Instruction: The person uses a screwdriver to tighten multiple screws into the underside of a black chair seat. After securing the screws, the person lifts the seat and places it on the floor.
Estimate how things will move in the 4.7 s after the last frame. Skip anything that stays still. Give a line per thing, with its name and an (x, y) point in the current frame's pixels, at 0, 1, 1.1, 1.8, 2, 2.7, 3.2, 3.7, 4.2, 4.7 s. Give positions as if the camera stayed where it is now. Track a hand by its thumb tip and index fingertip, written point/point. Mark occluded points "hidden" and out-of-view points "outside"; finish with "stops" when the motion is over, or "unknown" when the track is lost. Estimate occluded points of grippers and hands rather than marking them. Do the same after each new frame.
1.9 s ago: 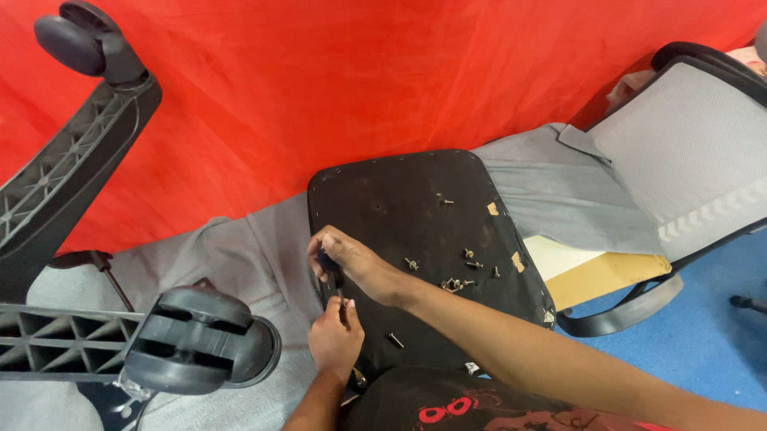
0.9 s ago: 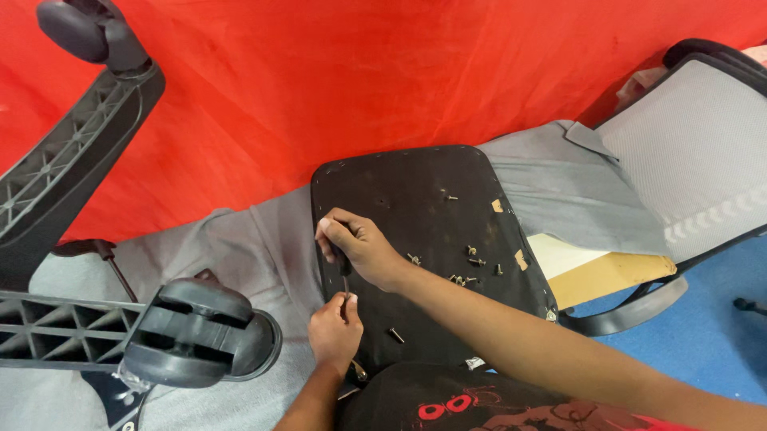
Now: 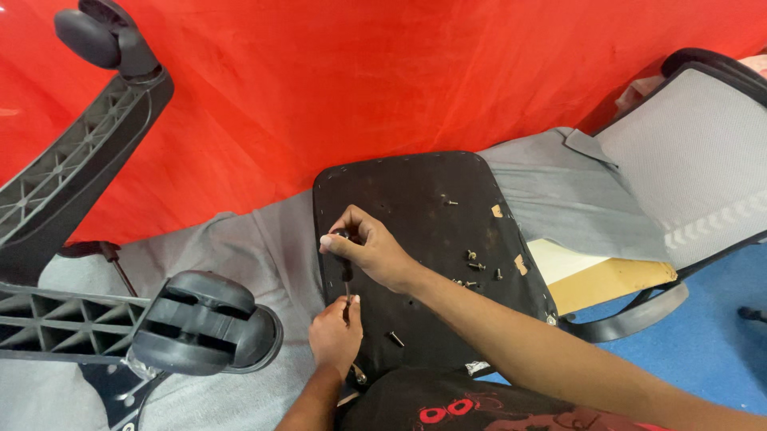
metal screw with washer: (348, 311) (349, 308) (348, 308) (350, 304) (348, 305) (349, 301) stops
right hand: (325, 240)/(334, 236) (326, 266)/(340, 250) (333, 262)/(339, 248) (337, 258)/(341, 246) (336, 263)/(345, 248) (335, 258)/(342, 239) (341, 257)/(340, 239) (354, 237)/(365, 224) (330, 268)/(327, 247) (336, 268)/(340, 253)

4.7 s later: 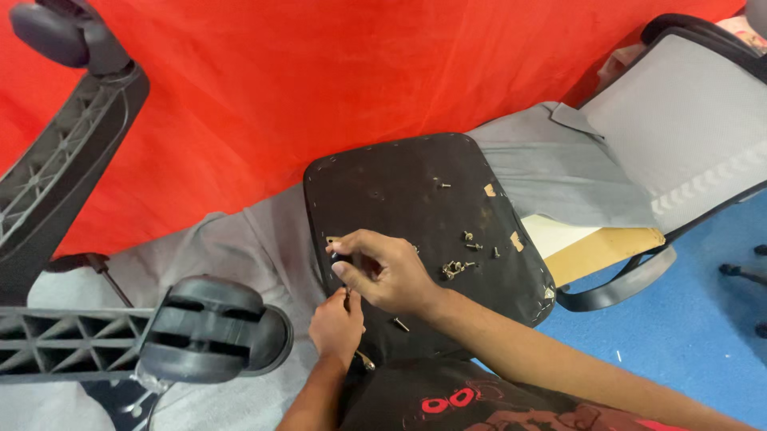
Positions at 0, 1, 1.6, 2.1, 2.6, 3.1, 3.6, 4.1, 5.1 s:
black-handled screwdriver: (345, 271) (356, 280) (360, 271) (363, 272) (360, 268) (362, 262) (358, 272) (358, 264) (356, 257)
metal screw with washer: (349, 299) (361, 309) (364, 306) (363, 304) (361, 296) (360, 294) (353, 307) (363, 291) (353, 290)
left hand: (355, 288)/(354, 297) (353, 312)/(365, 308) (355, 303)/(369, 305) (351, 295)/(365, 305) (350, 282)/(364, 297) (350, 284)/(362, 296) (342, 302)/(355, 308) (367, 300)/(370, 292) (360, 283)/(352, 285)
right hand: (337, 268)/(340, 252) (346, 261)/(349, 250) (351, 242)/(341, 241) (344, 255)/(360, 252) (346, 250)/(358, 249) (344, 232)/(350, 235) (337, 247)/(350, 242) (339, 251)/(339, 247) (343, 248)/(336, 241)

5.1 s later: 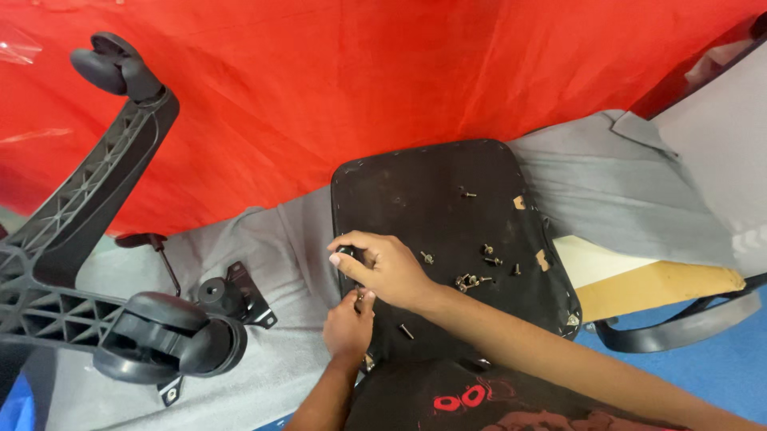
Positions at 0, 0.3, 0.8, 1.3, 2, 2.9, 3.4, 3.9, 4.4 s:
black-handled screwdriver: (354, 271) (357, 263) (366, 259) (373, 265) (351, 280) (357, 278) (356, 282) (358, 273) (358, 272)
left hand: (372, 293)/(367, 294) (369, 288)/(363, 284) (370, 286)/(364, 287) (379, 296)/(383, 295) (372, 300)/(372, 300) (378, 297)/(371, 307) (379, 298)/(377, 309) (377, 299)/(378, 299) (376, 301)/(377, 298)
right hand: (338, 262)/(335, 254) (332, 256)/(347, 245) (350, 242)/(360, 239) (356, 250)/(362, 254) (335, 248)/(328, 272) (331, 251)/(339, 261) (329, 250)/(317, 266) (345, 240)/(332, 254) (339, 245)/(343, 248)

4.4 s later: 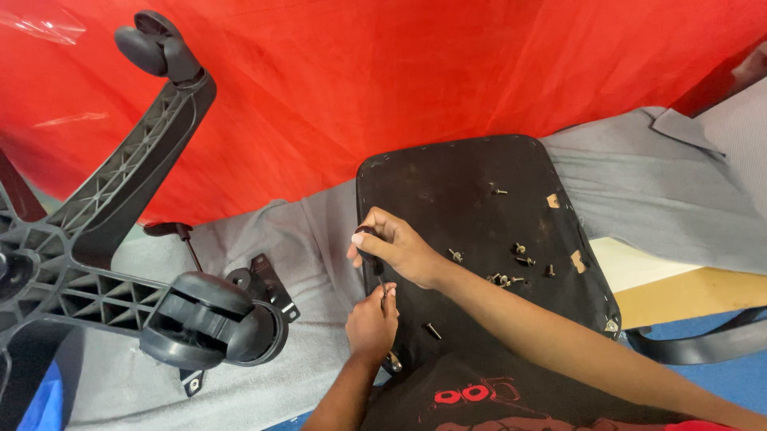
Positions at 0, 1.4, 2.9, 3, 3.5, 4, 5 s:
right hand: (357, 236)/(361, 239) (359, 225)/(363, 237) (367, 226)/(361, 240) (366, 227)/(360, 239) (370, 221)/(364, 232) (379, 212)/(358, 237) (381, 219)/(362, 232)

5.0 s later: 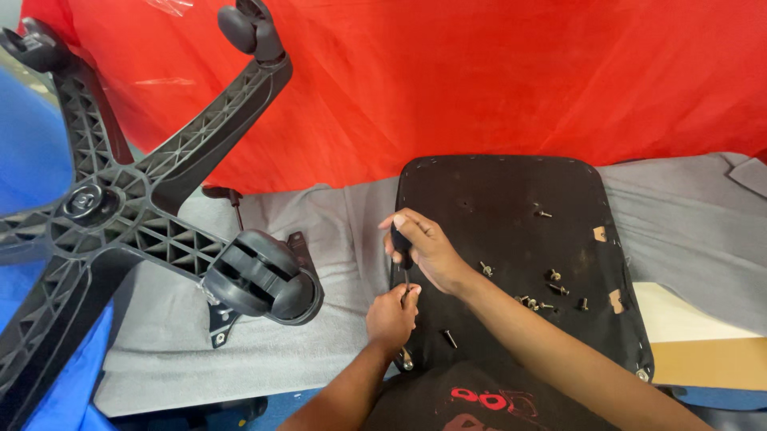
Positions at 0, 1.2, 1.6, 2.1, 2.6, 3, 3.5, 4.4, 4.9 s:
left hand: (420, 289)/(418, 293) (420, 291)/(416, 293) (419, 290)/(416, 295) (415, 290)/(406, 294) (412, 292)/(405, 297) (412, 294)/(402, 305) (411, 297)/(403, 307) (406, 294)/(399, 300) (405, 293)/(400, 300)
right hand: (401, 218)/(385, 231) (401, 226)/(389, 238) (412, 219)/(394, 230) (407, 210)/(391, 231) (377, 229)/(377, 241) (395, 220)/(383, 230) (389, 222)/(381, 234) (376, 225)/(370, 239) (396, 208)/(372, 234)

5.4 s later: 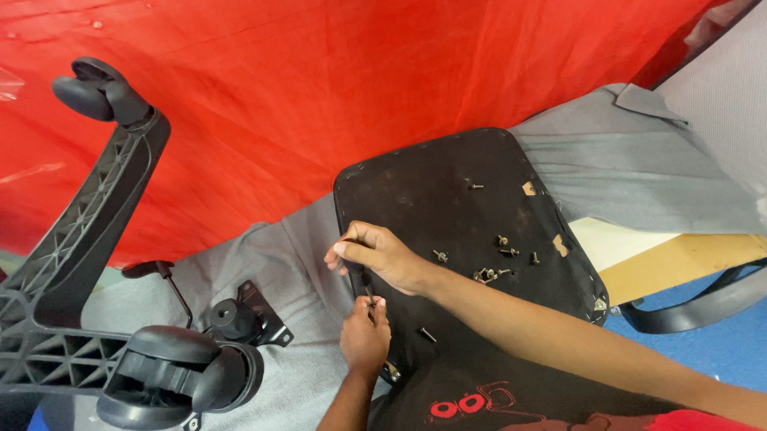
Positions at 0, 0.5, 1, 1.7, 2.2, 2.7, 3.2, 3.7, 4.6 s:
black-handled screwdriver: (363, 274) (365, 268) (369, 275) (373, 266) (378, 265) (379, 272) (391, 265) (363, 289) hidden
metal screw with washer: (372, 308) (374, 308) (376, 313) (377, 310) (380, 314) (384, 315) (384, 317) (374, 319) (386, 292)
left hand: (383, 300)/(377, 304) (384, 298)/(381, 304) (388, 302)/(390, 308) (392, 298)/(386, 304) (391, 307)/(389, 309) (388, 317)/(384, 308) (388, 327)/(374, 306) (380, 314)/(374, 317) (393, 290)/(390, 297)
right hand: (340, 245)/(344, 252) (356, 224)/(340, 252) (351, 242)/(344, 258) (357, 223)/(359, 240) (372, 223)/(363, 240) (371, 233)/(365, 244) (373, 244)/(380, 228) (323, 285)/(346, 277) (324, 337)/(293, 335)

